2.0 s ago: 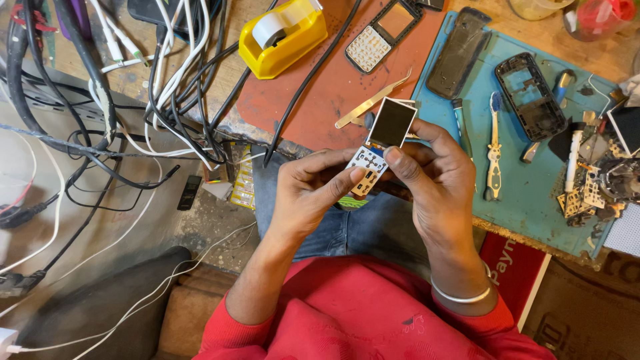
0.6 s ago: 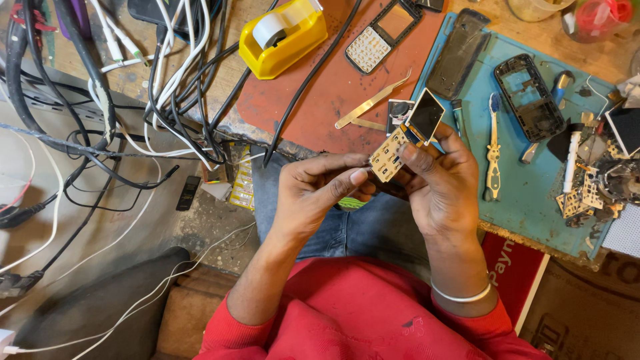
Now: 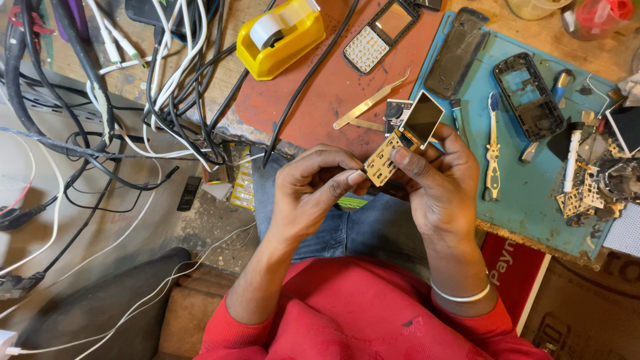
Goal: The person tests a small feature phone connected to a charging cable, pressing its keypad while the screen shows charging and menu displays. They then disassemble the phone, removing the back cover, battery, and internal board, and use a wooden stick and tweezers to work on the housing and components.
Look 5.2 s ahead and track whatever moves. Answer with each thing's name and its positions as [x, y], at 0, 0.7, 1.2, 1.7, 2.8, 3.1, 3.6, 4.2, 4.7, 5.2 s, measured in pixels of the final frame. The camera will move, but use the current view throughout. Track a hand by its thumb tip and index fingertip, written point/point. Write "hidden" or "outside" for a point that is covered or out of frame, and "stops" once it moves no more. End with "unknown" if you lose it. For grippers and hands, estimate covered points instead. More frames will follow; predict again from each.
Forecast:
phone circuit board with screen and keypad contacts: [403, 139] [449, 148] [460, 197] [464, 196] [435, 153] [513, 151] [509, 131] [546, 111] [486, 121] [477, 117]
black phone housing frame: [527, 97] [527, 97] [535, 109] hidden [413, 106] [389, 91] [349, 96] [342, 84] [324, 77] [305, 95]
left hand: [357, 177]/[357, 169] [386, 124]/[388, 94] [501, 82]/[546, 76] unknown
right hand: [403, 153]/[416, 125] [444, 165]/[460, 140] [443, 217]/[464, 178] [450, 211]/[471, 178] [429, 162]/[474, 137] [495, 155]/[543, 130] [497, 135]/[536, 122] [528, 118]/[566, 101] [480, 126]/[536, 90] [438, 121]/[446, 105]

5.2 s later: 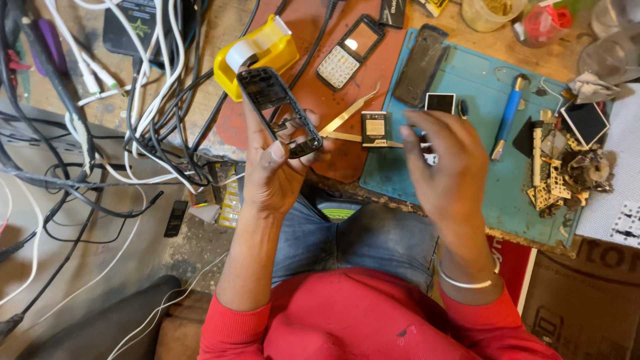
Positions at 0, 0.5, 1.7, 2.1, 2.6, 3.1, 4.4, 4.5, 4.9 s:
black phone housing frame: [279, 112] [287, 112] [349, 113] [338, 110] [307, 109] [311, 119] [314, 175] stops
curved metal tweezers: [347, 114] [345, 109] [436, 162] [440, 168] [387, 194] [435, 188] [413, 167] [405, 168] [385, 174]
left hand: [282, 148]/[251, 80] [276, 144]/[259, 76] [315, 121]/[321, 76] [323, 135]/[298, 65] [342, 163]/[244, 68] [349, 182]/[250, 78] [345, 179]/[293, 157] [344, 180]/[303, 156] [342, 177]/[299, 152]
right hand: [408, 128]/[414, 112] [365, 118]/[353, 92] [423, 172]/[450, 151] [421, 171]/[444, 156] [402, 225]/[394, 214] [423, 191]/[429, 179] [395, 171]/[395, 168] [388, 172]/[390, 164] [367, 172]/[375, 163]

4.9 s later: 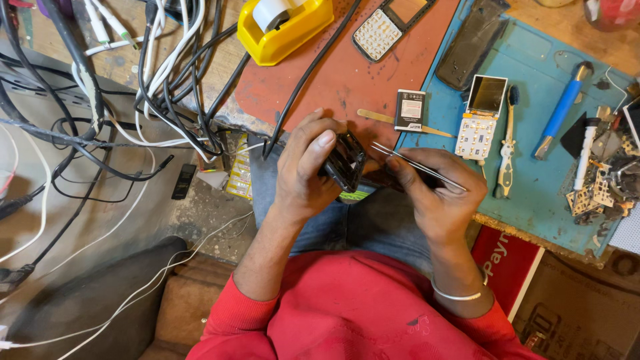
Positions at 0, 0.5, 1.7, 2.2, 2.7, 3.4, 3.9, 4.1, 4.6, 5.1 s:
black phone housing frame: [344, 160] [349, 166] [345, 166] [354, 174] [373, 186] [356, 173] [305, 106] [309, 109] [341, 117] [337, 116]
curved metal tweezers: [420, 167] [412, 173] [411, 164] [412, 171] [426, 179] [474, 170] [452, 162] [447, 169] [435, 215] [442, 209]
left hand: [369, 164]/[331, 135] [362, 157]/[341, 146] [368, 162]/[331, 160] [368, 169]/[362, 159] [363, 166]/[387, 153] [362, 160]/[354, 141] [333, 152]/[247, 85] [293, 136]/[260, 72] [306, 125]/[318, 87] [334, 142]/[286, 76]
right hand: [396, 161]/[406, 152] [389, 160]/[398, 154] [388, 157]/[392, 146] [388, 164]/[392, 152] [396, 166]/[407, 153] [451, 162]/[452, 155] [439, 166]/[426, 146] [436, 176]/[414, 178] [385, 214]/[418, 187] [388, 200]/[416, 178]

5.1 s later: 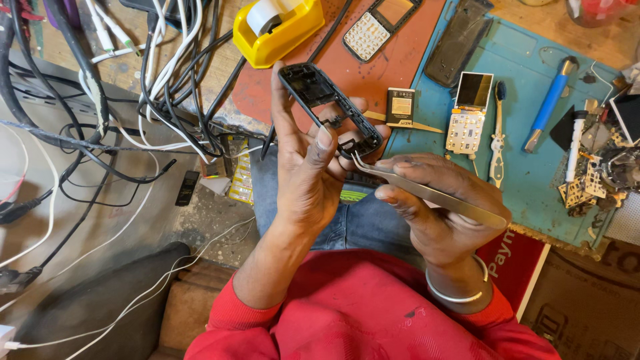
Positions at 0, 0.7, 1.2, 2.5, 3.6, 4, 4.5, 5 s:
phone circuit board with screen and keypad contacts: [469, 112] [469, 112] [469, 112] [469, 112] [531, 95] [462, 116] [442, 127] [427, 130]
black phone housing frame: [329, 110] [329, 107] [320, 104] [308, 99] [379, 116] [379, 106] [398, 100] [409, 100]
curved metal tweezers: [430, 194] [436, 198] [443, 178] [528, 97] stops
left hand: [325, 133]/[280, 75] [325, 130]/[280, 70] [336, 140]/[261, 64] [325, 130]/[272, 64] [358, 138]/[366, 95] [357, 126]/[356, 92] [363, 148]/[373, 97] [371, 164]/[378, 103]
right hand: [378, 187]/[405, 166] [384, 192]/[410, 171] [398, 181]/[414, 158] [546, 119]/[559, 122] [536, 112]/[568, 67] [459, 132]/[516, 77] [432, 142]/[519, 84] [418, 148]/[486, 93]

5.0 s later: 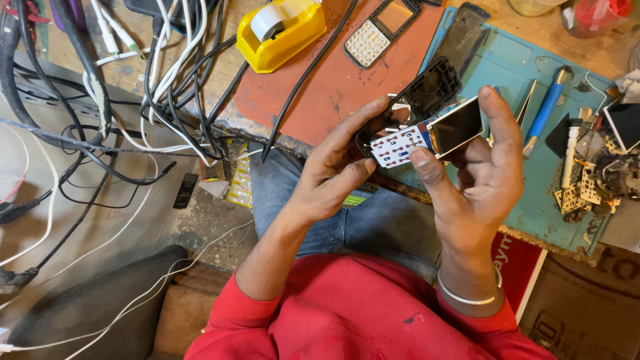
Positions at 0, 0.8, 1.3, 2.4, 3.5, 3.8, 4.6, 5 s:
phone circuit board with screen and keypad contacts: [427, 135] [420, 136] [416, 131] [391, 148] [389, 154] [378, 140] [378, 153] [383, 151]
black phone housing frame: [409, 105] [409, 101] [407, 106] [391, 128] [397, 137] [380, 114] [385, 122] [386, 123]
left hand: [371, 168]/[378, 108] [363, 162]/[377, 110] [374, 161]/[376, 106] [363, 156]/[371, 119] [366, 158]/[378, 124] [340, 149]/[347, 111] [344, 155]/[351, 119] [346, 157]/[355, 121]
right hand: [418, 152]/[484, 99] [409, 152]/[476, 98] [402, 148]/[473, 98] [387, 171]/[386, 146] [390, 180]/[388, 142] [438, 146]/[459, 115] [411, 145]/[420, 123] [408, 128]/[426, 118]

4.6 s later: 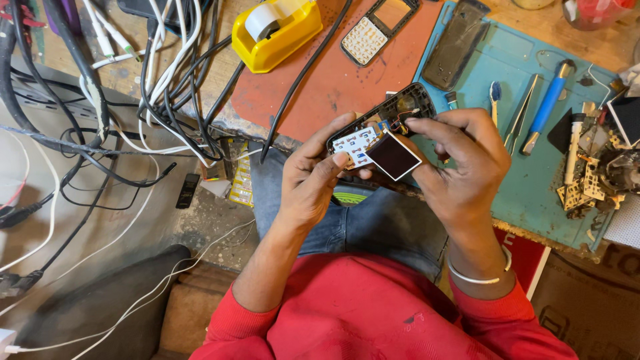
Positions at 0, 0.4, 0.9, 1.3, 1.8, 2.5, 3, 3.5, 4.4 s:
phone circuit board with screen and keypad contacts: [376, 151] [382, 149] [381, 159] [380, 161] [379, 160] [408, 132] [418, 133] [420, 137] [433, 140]
black phone housing frame: [383, 120] [384, 121] [383, 133] [382, 136] [385, 132] [403, 108] [408, 108] [408, 117] [327, 81]
left hand: [341, 154]/[349, 117] [344, 156]/[353, 119] [347, 160]/[357, 125] [348, 164]/[359, 129] [348, 165]/[354, 128] [367, 164]/[378, 145] [374, 171]/[382, 150] [376, 165]/[377, 141] [342, 133]/[341, 101]
right hand: [409, 142]/[417, 120] [406, 125]/[423, 115] [409, 149]/[409, 131] [416, 137]/[411, 115] [424, 151]/[459, 93] [396, 162]/[417, 114] [405, 162]/[427, 109] [397, 160]/[429, 108] [470, 145]/[440, 107]

